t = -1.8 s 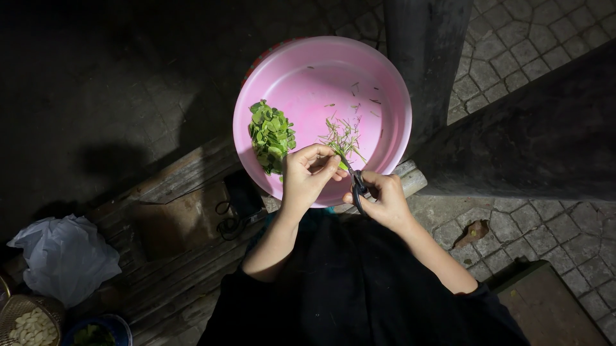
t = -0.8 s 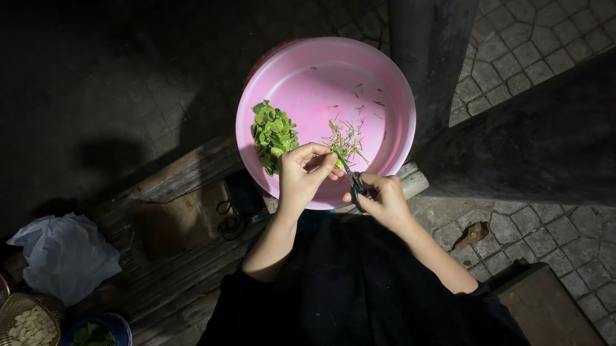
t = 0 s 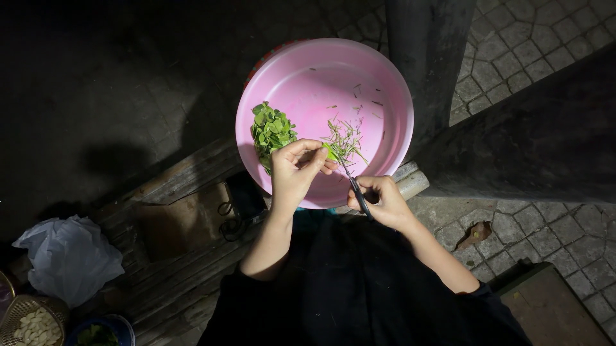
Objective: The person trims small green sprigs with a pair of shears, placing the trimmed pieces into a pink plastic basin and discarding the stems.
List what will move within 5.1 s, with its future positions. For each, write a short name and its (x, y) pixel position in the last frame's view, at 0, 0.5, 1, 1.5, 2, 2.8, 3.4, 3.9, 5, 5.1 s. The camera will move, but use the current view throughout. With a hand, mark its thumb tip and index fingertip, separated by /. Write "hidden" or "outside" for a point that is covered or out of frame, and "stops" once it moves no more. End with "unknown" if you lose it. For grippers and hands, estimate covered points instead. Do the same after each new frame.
small green leaf sprig: (329, 152) (333, 152) (332, 152) (331, 151) (333, 152) (334, 152) (334, 155) (341, 164) stops
left hand: (326, 149)/(327, 148) (330, 151)/(331, 152) (330, 149)/(330, 149) (328, 148)/(329, 148) (329, 150)/(330, 150) (331, 150)/(331, 152) (331, 153)/(333, 154) (337, 159)/(338, 159) stops

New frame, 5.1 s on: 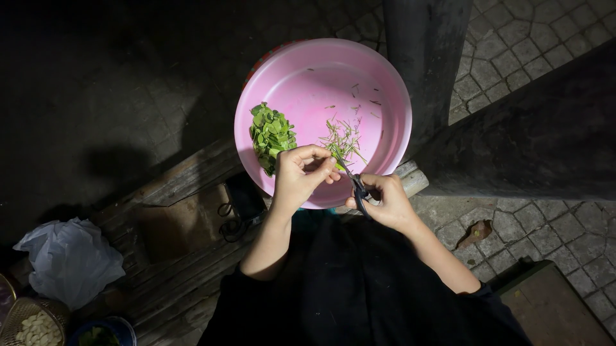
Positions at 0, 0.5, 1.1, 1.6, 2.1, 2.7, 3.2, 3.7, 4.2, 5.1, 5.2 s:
black-handled scissors: (355, 182) (355, 183) (353, 181) (353, 179) (355, 177) (353, 143) (354, 173) (366, 156) (375, 167) (396, 152) (400, 151)
small green leaf sprig: (339, 164) (337, 162) (336, 162) (341, 168) (340, 165) (329, 152) (327, 149) (351, 173) (353, 177) (365, 161) (368, 157)
left hand: (334, 161)/(335, 158) (333, 161)/(334, 159) (332, 157)/(333, 157) (337, 163)/(338, 160) (336, 162)/(336, 161) (327, 155)/(325, 152) (326, 150)/(326, 143) (349, 179)/(343, 156) (348, 177)/(348, 156) (348, 158)/(341, 137) (356, 167)/(351, 152)
right hand: (345, 201)/(355, 198) (344, 203)/(360, 192) (348, 195)/(360, 184) (347, 195)/(366, 190) (357, 190)/(363, 180) (369, 145)/(343, 171) (344, 193)/(364, 180) (355, 173)/(356, 167) (364, 170)/(363, 164) (372, 162)/(370, 163) (374, 161)/(372, 161)

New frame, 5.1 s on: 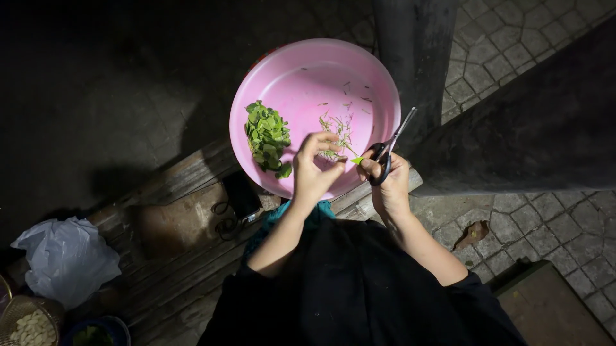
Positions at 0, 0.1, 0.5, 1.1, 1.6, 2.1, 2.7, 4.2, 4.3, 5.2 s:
black-handled scissors: (387, 152) (391, 150) (383, 155) (345, 182) stops
small green leaf sprig: (357, 161) (359, 157) (350, 160) (323, 156) (328, 158) (326, 155) (327, 155) (329, 154) (325, 151) (328, 157)
left hand: (341, 158)/(333, 137) (348, 166)/(343, 152) (350, 166)/(347, 160) (323, 157)/(322, 155) (326, 159)/(326, 156) (325, 155)/(323, 153) (325, 154)/(323, 153) (327, 155)/(327, 155) (325, 153)/(323, 152) (328, 157)/(327, 157)
right hand: (363, 162)/(362, 163) (366, 161)/(363, 161) (358, 161)/(360, 159) (336, 200)/(351, 192) stops

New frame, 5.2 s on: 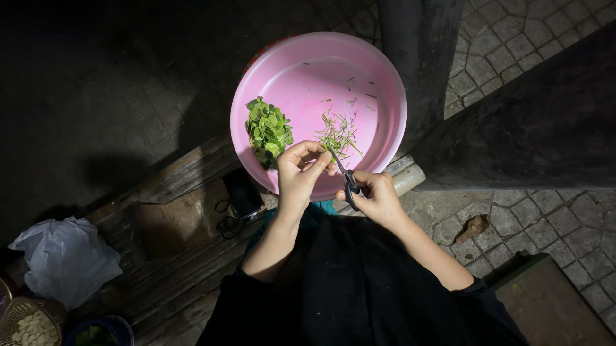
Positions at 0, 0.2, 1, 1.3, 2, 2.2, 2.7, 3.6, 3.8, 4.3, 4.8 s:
black-handled scissors: (347, 178) (348, 176) (347, 179) (346, 179) (345, 179) (345, 181) (347, 183) (356, 168) (359, 167) (366, 164) (368, 167)
small green leaf sprig: (330, 154) (334, 155) (327, 150) (328, 151) (330, 156) (328, 156) (326, 151) (337, 141) (342, 142) (339, 137) (343, 141)
left hand: (330, 154)/(329, 154) (333, 156)/(333, 156) (327, 152)/(326, 151) (327, 152)/(325, 153) (328, 157)/(327, 157) (327, 158)/(327, 158) (322, 153)/(323, 152) (336, 144)/(336, 143) (343, 147)/(341, 147) (339, 141)/(340, 140) (343, 144)/(343, 143)
right hand: (337, 194)/(349, 192) (339, 192)/(351, 188) (336, 198)/(350, 193) (336, 194)/(349, 192) (335, 195)/(348, 193) (335, 195)/(347, 194) (334, 199)/(343, 197) (345, 183)/(358, 178) (347, 183)/(358, 171) (355, 183)/(363, 177) (358, 188)/(373, 173)

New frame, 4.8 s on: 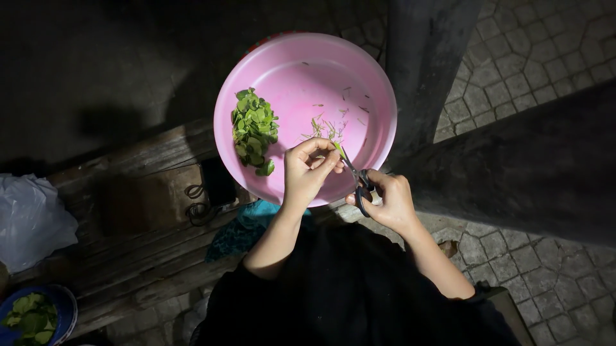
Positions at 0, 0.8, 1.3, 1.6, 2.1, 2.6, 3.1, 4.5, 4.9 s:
left hand: (338, 153)/(338, 152) (340, 151)/(341, 153) (343, 160)/(342, 160) (337, 155)/(339, 154) (338, 154)/(339, 153) (339, 153)/(340, 152) (338, 153)/(339, 151) (344, 161)/(342, 159) (346, 163)/(343, 161)
right hand: (346, 199)/(362, 186) (348, 192)/(364, 182) (347, 192)/(363, 180) (350, 189)/(360, 185) (347, 197)/(367, 187) (350, 196)/(369, 185) (352, 192)/(368, 184) (352, 194)/(374, 183) (353, 194)/(373, 182)

